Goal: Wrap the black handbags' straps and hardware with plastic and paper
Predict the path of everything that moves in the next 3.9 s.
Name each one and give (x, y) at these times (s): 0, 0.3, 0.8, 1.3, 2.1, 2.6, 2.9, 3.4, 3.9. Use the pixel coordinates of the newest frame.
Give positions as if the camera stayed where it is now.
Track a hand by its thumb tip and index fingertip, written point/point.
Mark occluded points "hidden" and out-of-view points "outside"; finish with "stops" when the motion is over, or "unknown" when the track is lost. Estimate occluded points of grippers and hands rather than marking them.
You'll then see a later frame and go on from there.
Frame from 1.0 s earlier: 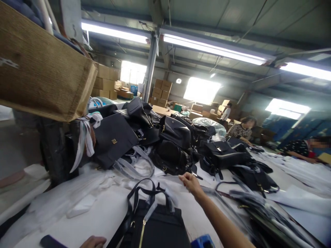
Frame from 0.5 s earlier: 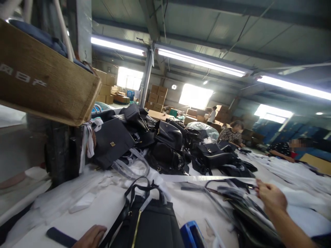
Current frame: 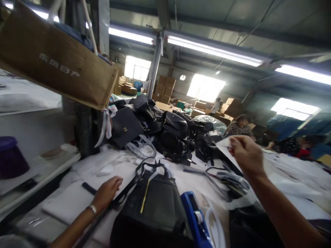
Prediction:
translucent plastic strap sleeve: (235, 162) (140, 200) (75, 223) (12, 218) (27, 210) outside outside outside outside
black backpack with gold zipper and straps: (154, 214) (154, 214) (154, 214) (154, 214) (154, 214) (166, 198) (160, 195) (160, 194) (161, 198)
left hand: (123, 181)/(124, 183) (113, 174)/(116, 175) (55, 186)/(74, 181) (13, 219)/(32, 201) (20, 213)/(28, 218) (10, 229)/(5, 243) (10, 228)/(12, 243) (19, 228)/(19, 243) (19, 234)/outside
right hand: (215, 138)/(214, 140) (123, 157)/(123, 158) (63, 186)/(70, 182) (53, 189)/(59, 193) (50, 193)/(61, 194) (86, 194)/(89, 190) (67, 197)/(65, 202) (63, 210)/(58, 217) (63, 218)/(62, 221)

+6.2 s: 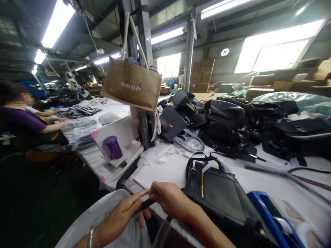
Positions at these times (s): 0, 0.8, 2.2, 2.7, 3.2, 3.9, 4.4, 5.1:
translucent plastic strap sleeve: (142, 220) (154, 222) outside (153, 242) (151, 245) (151, 241) (154, 243) (154, 242)
black backpack with gold zipper and straps: (222, 200) (238, 208) (230, 204) (216, 200) (217, 203) (214, 202) (216, 204) (217, 205)
left hand: (143, 198)/(151, 190) (156, 191)/(155, 174) (122, 247)/(128, 239) (155, 227)/(161, 239) (153, 227)/(155, 237) (154, 225)/(157, 231) (159, 221)/(156, 225) (160, 224)/(155, 234)
right hand: (154, 197)/(151, 197) (163, 212)/(161, 199) (166, 227)/(162, 225) (157, 220)/(156, 216) (169, 237)/(166, 241) (155, 237)/(154, 233) (166, 218)/(163, 228) (164, 208)/(164, 221)

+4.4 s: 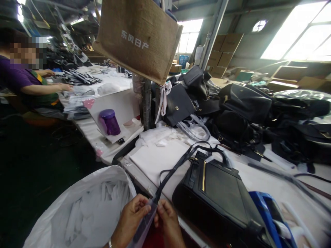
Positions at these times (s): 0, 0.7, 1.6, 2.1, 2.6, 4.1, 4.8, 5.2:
translucent plastic strap sleeve: (145, 224) (146, 223) (152, 213) (137, 217) (86, 229) outside (294, 179) (244, 160)
black backpack with gold zipper and straps: (217, 200) (217, 201) (219, 196) (227, 199) (248, 225) (289, 219) (268, 204) (244, 190)
left hand: (152, 205)/(150, 207) (154, 207)/(147, 215) unknown
right hand: (160, 204)/(156, 210) (160, 193)/(158, 204) (156, 207)/(156, 213) (144, 213)/(144, 179) (207, 182)/(196, 151) outside outside (289, 116)/(284, 123)

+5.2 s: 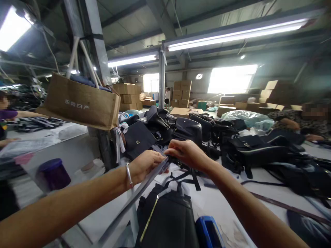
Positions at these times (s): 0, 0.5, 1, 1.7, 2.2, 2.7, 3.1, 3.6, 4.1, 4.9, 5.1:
translucent plastic strap sleeve: (140, 194) (133, 208) outside outside outside outside outside outside outside outside outside
black backpack with gold zipper and straps: (167, 222) (164, 230) outside outside outside outside outside outside (172, 246) (172, 245) outside
left hand: (168, 161)/(168, 162) (162, 162)/(161, 164) (161, 174)/(152, 177) unknown
right hand: (166, 151)/(172, 154) (159, 153)/(158, 154) (144, 186)/(147, 179) (147, 241)/(146, 229) (119, 230)/(127, 224) outside outside outside/(128, 236) outside/(128, 226) outside/(143, 230) outside/(141, 229)

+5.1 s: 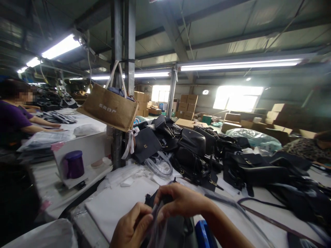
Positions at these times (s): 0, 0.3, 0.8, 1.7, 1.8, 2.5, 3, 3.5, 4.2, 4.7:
translucent plastic strap sleeve: (154, 227) (154, 229) (155, 230) (124, 224) (122, 224) (127, 207) (135, 205) (120, 221) (126, 215) (128, 205)
black backpack with gold zipper and straps: (177, 233) (175, 234) (175, 234) (161, 229) (158, 227) (149, 218) (154, 232) (155, 230) (161, 227) (161, 221)
right hand: (161, 225)/(156, 207) (161, 233)/(154, 199) (157, 226)/(155, 200) (161, 192)/(156, 185) (159, 187)/(155, 185) (152, 183)/(153, 183) (146, 199)/(150, 196) (138, 187)/(142, 182) (155, 185)/(153, 185) (157, 176)/(155, 177)

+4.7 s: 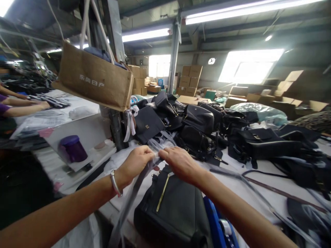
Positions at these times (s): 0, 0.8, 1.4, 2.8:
translucent plastic strap sleeve: (133, 196) (125, 222) (134, 204) (138, 195)
black backpack with gold zipper and straps: (173, 210) (173, 217) (173, 212) (174, 200)
left hand: (157, 158)/(155, 161) (160, 163)/(160, 164) (162, 160)/(163, 162) (164, 164)/(162, 170)
right hand: (164, 162)/(162, 163) (173, 166)/(171, 163) (169, 169)/(172, 167) (175, 166)/(175, 173)

